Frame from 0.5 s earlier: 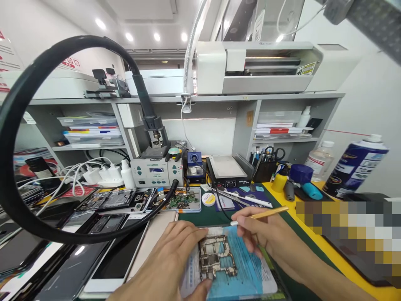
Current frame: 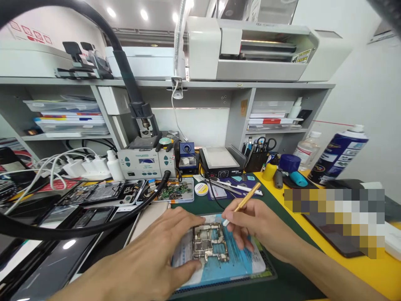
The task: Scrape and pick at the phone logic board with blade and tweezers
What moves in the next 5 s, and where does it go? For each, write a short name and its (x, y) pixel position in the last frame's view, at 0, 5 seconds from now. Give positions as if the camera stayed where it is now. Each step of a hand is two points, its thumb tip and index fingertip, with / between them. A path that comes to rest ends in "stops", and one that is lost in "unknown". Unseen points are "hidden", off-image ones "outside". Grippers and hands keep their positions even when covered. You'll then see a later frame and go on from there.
gold-handled blade knife: (242, 205) (250, 233)
right hand: (220, 217)/(227, 222) (224, 241)/(215, 243)

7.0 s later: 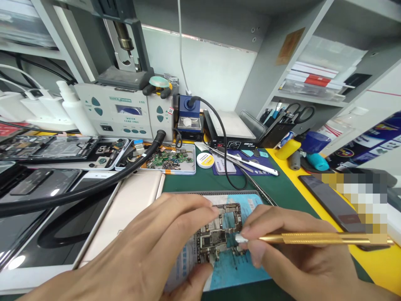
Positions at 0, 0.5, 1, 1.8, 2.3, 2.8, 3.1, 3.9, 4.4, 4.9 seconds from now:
gold-handled blade knife: (310, 239) (308, 240) (316, 251) (314, 262) (314, 263) (312, 260) (313, 262) (309, 275) (310, 275) (301, 272)
left hand: (189, 250)/(211, 211) (189, 250)/(214, 213) (188, 254)/(211, 211) (188, 258)/(212, 213) (190, 255)/(210, 209) (188, 257)/(208, 209) (190, 257)/(209, 208) (191, 257)/(205, 211) (192, 259)/(209, 214) (190, 257)/(215, 210)
right hand: (246, 239)/(245, 246) (244, 238)/(239, 244) (226, 244)/(233, 232) (221, 247)/(230, 240) (251, 245)/(243, 258) (242, 245)/(238, 253) (221, 241)/(228, 236) (221, 245)/(233, 240) (252, 244)/(249, 259) (242, 247)/(241, 257)

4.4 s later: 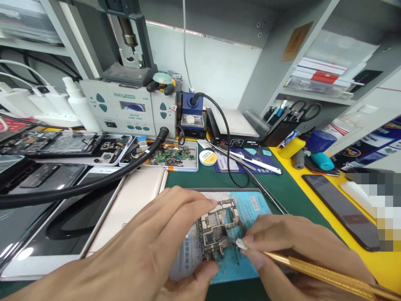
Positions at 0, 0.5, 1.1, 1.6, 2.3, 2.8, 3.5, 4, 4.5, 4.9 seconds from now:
phone logic board: (219, 228) (218, 229) (229, 228) (233, 226) (182, 181) (178, 188) (149, 217) (160, 192) (171, 205) (176, 210)
gold-handled blade knife: (313, 271) (304, 268) (316, 225) (301, 208) (296, 178) (293, 184) (292, 187) (296, 190) (353, 195) (324, 204)
left hand: (194, 253)/(211, 209) (192, 251)/(218, 206) (198, 259)/(220, 206) (217, 269)/(210, 197) (139, 180)/(198, 193) (132, 196)/(201, 198) (85, 199)/(201, 230) unknown
right hand: (254, 240)/(251, 255) (244, 243)/(243, 252) (260, 193)/(244, 186) (254, 200)/(233, 187) (263, 175)/(241, 178) (255, 182)/(238, 195) (257, 193)/(236, 200) (250, 189)/(235, 193) (287, 184)/(247, 174) (260, 179)/(241, 179)

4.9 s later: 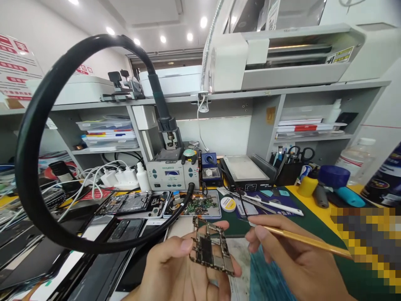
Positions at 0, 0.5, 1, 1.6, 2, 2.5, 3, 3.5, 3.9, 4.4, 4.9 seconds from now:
phone logic board: (211, 246) (209, 243) (211, 244) (217, 253) (216, 254) (216, 254) (218, 256) stops
gold-handled blade knife: (298, 238) (295, 237) (297, 242) (296, 242) (296, 243) (295, 244) (297, 246) stops
left hand: (190, 239)/(224, 222) (189, 240)/(227, 227) (195, 251)/(224, 222) (220, 290)/(215, 218) (223, 293)/(214, 218) (223, 292)/(214, 219) (226, 299)/(216, 220) (226, 298)/(216, 220) (226, 297)/(216, 220) outside/(217, 221) outside/(216, 220)
right hand: (256, 223)/(248, 224) (255, 223)/(246, 222) (244, 221)/(239, 212) (253, 228)/(243, 227) (253, 228)/(243, 229) (252, 228)/(242, 230) (252, 229)/(241, 230) stops

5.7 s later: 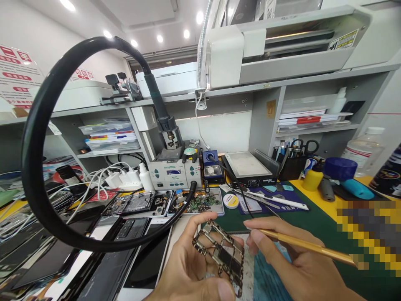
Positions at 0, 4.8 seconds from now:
gold-handled blade knife: (302, 245) (281, 218)
right hand: (254, 228)/(243, 228) (248, 206)/(245, 209)

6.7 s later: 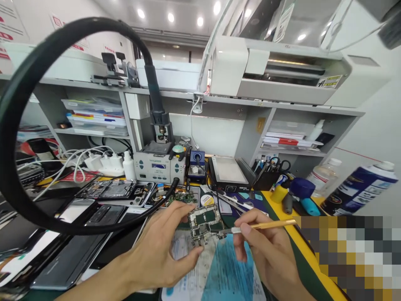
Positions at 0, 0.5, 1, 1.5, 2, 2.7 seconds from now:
phone logic board: (206, 226) (206, 233) (204, 236) (205, 238) (206, 239) (207, 241)
gold-handled blade knife: (263, 226) (252, 234) (248, 235) (247, 233) (245, 223) (238, 227)
left hand: (193, 243)/(194, 209) (196, 252)/(193, 214) (200, 262)/(193, 219) (201, 264)/(192, 220) (201, 265)/(196, 222) (198, 268)/(199, 221)
right hand: (243, 219)/(237, 227) (230, 227)/(231, 240) (229, 227)/(231, 242) (230, 226)/(232, 242) (228, 222)/(229, 233) (230, 215)/(227, 229)

